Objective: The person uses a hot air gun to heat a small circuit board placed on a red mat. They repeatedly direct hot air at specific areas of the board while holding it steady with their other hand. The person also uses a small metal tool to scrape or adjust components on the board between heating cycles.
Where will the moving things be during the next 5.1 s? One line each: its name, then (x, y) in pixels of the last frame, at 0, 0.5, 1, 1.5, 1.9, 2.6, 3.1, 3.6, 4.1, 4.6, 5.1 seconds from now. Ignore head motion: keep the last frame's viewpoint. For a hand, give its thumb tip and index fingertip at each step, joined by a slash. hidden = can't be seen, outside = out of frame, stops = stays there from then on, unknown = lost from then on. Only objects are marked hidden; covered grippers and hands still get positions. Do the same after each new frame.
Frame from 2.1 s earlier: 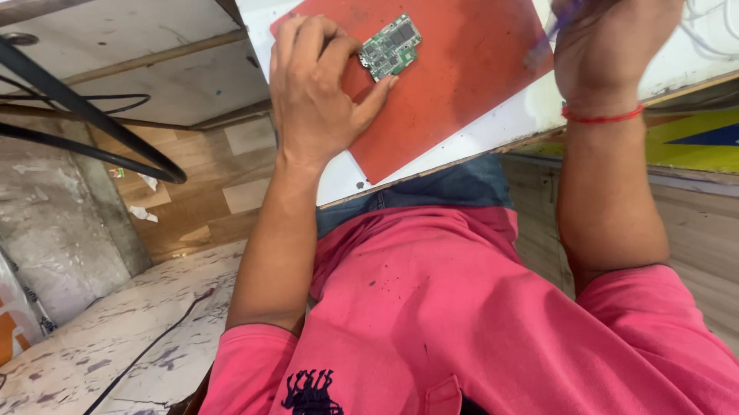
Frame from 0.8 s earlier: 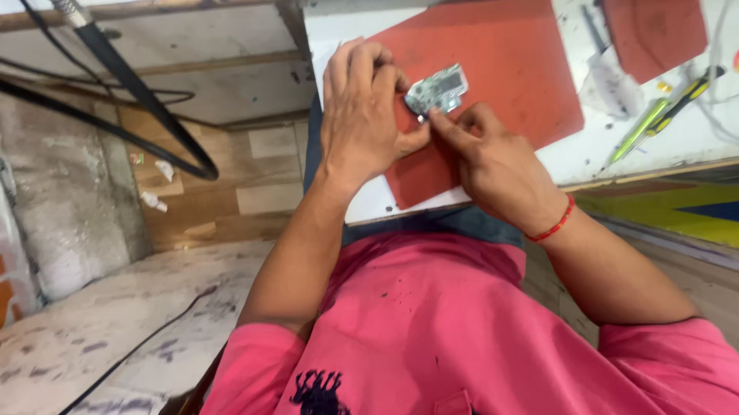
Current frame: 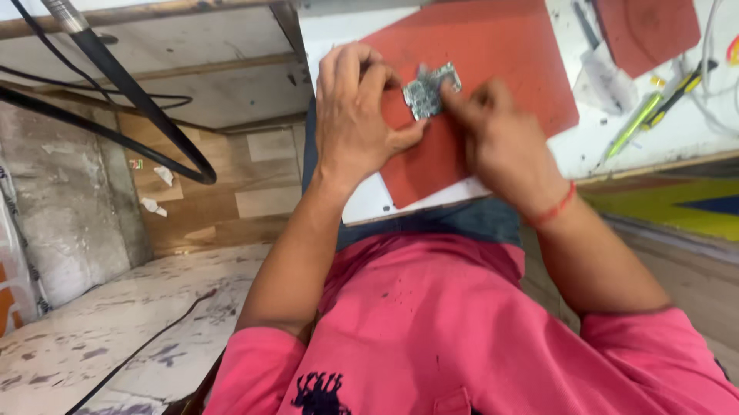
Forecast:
purple toothbrush: (434, 80) (419, 112) (421, 113) (421, 118) (438, 89) (454, 84) (440, 98) (429, 107) (431, 115) (426, 110) (432, 110)
right hand: (474, 132)/(443, 99) (468, 133)/(438, 99) (471, 139)/(437, 101) (474, 137)/(440, 100) (480, 131)/(448, 95) (479, 132)/(460, 91) (477, 139)/(453, 95) stops

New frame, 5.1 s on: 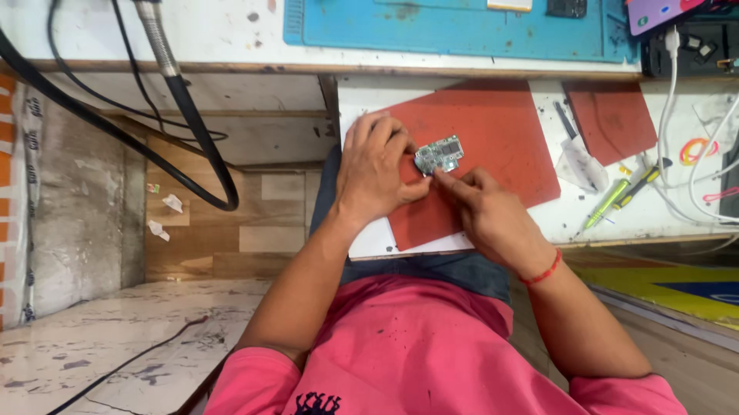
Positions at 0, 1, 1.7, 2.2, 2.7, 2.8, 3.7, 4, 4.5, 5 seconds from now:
purple toothbrush: (431, 167) (447, 151) (449, 147) (449, 138) (450, 136) (429, 157) (434, 146) (438, 156) (436, 140) (449, 140)
left hand: (424, 178)/(406, 151) (424, 183)/(406, 156) (429, 184)/(410, 158) (427, 177)/(408, 152) (424, 174)/(403, 144) (423, 170)/(403, 143) (421, 169)/(405, 142) (423, 166)/(408, 141) (422, 168)/(409, 141) (428, 163)/(414, 124)
right hand: (473, 193)/(445, 159) (472, 192)/(450, 157) (475, 189)/(454, 153) (478, 186)/(450, 153) (474, 184)/(449, 151) (472, 184)/(445, 152) (472, 181)/(444, 149) (474, 188)/(451, 150) (471, 185)/(443, 152) (467, 166)/(443, 131)

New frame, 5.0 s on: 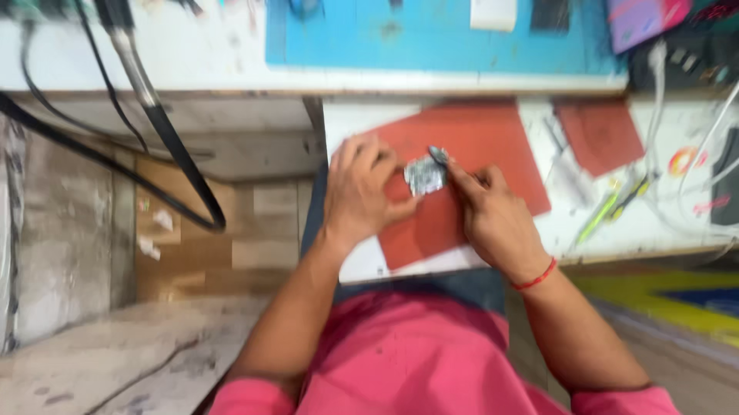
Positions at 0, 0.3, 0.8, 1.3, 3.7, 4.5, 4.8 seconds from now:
purple toothbrush: (442, 159) (439, 153) (426, 156) (444, 169) (418, 159) (425, 156) (428, 154)
left hand: (421, 183)/(406, 144) (414, 181)/(399, 155) (414, 179)/(398, 154) (416, 184)/(404, 155) (409, 177)/(382, 145) (414, 178)/(375, 170) unknown
right hand: (461, 186)/(436, 150) (474, 191)/(445, 157) (469, 190)/(441, 156) (471, 204)/(445, 161) (461, 188)/(434, 160) (463, 188)/(440, 170) (471, 191)/(441, 164)

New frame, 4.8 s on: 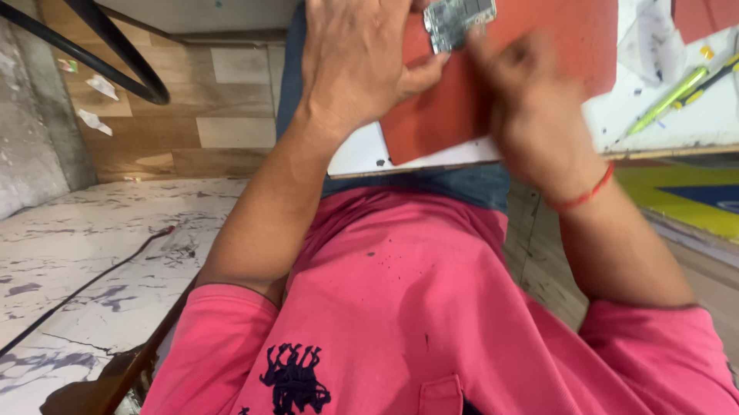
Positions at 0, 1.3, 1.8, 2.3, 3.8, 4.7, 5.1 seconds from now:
purple toothbrush: (462, 25) (492, 12) (457, 48) (451, 33) outside (465, 27) (441, 50)
right hand: (514, 82)/(480, 39) (529, 81)/(507, 26) (499, 66)/(467, 8) (501, 94)/(471, 48) (502, 87)/(473, 34) (488, 91)/(468, 49) (495, 92)/(466, 47)

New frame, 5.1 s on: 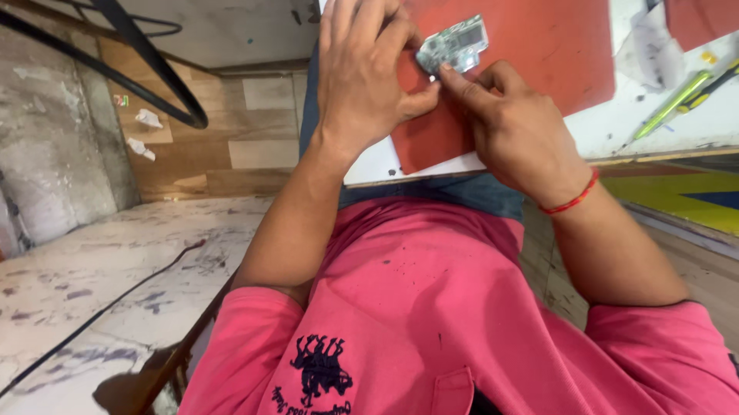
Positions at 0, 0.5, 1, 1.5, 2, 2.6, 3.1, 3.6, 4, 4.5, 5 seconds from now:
purple toothbrush: (433, 63) (425, 75) (438, 59) (454, 30) (460, 27) (432, 69) (431, 64) (428, 66) (428, 69) (434, 67) (444, 69)
left hand: (425, 85)/(404, 53) (425, 91)/(402, 43) (425, 85)/(414, 41) (422, 89)/(413, 40) (426, 87)/(405, 47) (424, 95)/(402, 53) (418, 95)/(397, 56) (424, 96)/(402, 61) stops
right hand: (487, 99)/(455, 59) (472, 104)/(439, 62) (491, 103)/(455, 60) (489, 95)/(457, 49) (482, 98)/(458, 53) (481, 109)/(455, 64) (484, 108)/(454, 60) (486, 109)/(455, 62) (479, 101)/(452, 59) (485, 99)/(458, 54) (494, 109)/(462, 61)

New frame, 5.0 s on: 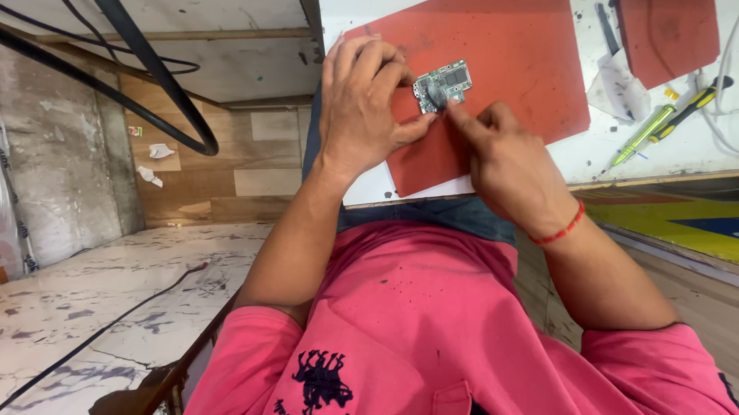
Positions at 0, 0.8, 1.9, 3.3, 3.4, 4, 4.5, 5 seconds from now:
purple toothbrush: (440, 97) (444, 72) hidden hidden hidden (412, 158) (435, 115) (430, 129)
left hand: (425, 119)/(402, 89) (424, 120)/(406, 84) (450, 177)/(431, 125) (413, 233)/(403, 199) (428, 268)/(424, 228) (423, 148)/(419, 143) (428, 145)/(413, 97) (429, 151)/(404, 110)
right hand: (486, 134)/(457, 90) (475, 126)/(449, 87) (534, 129)/(538, 120) (555, 201)/(545, 192) (547, 200)/(536, 190) (456, 192)/(434, 161) (483, 155)/(456, 113) (485, 170)/(456, 131)

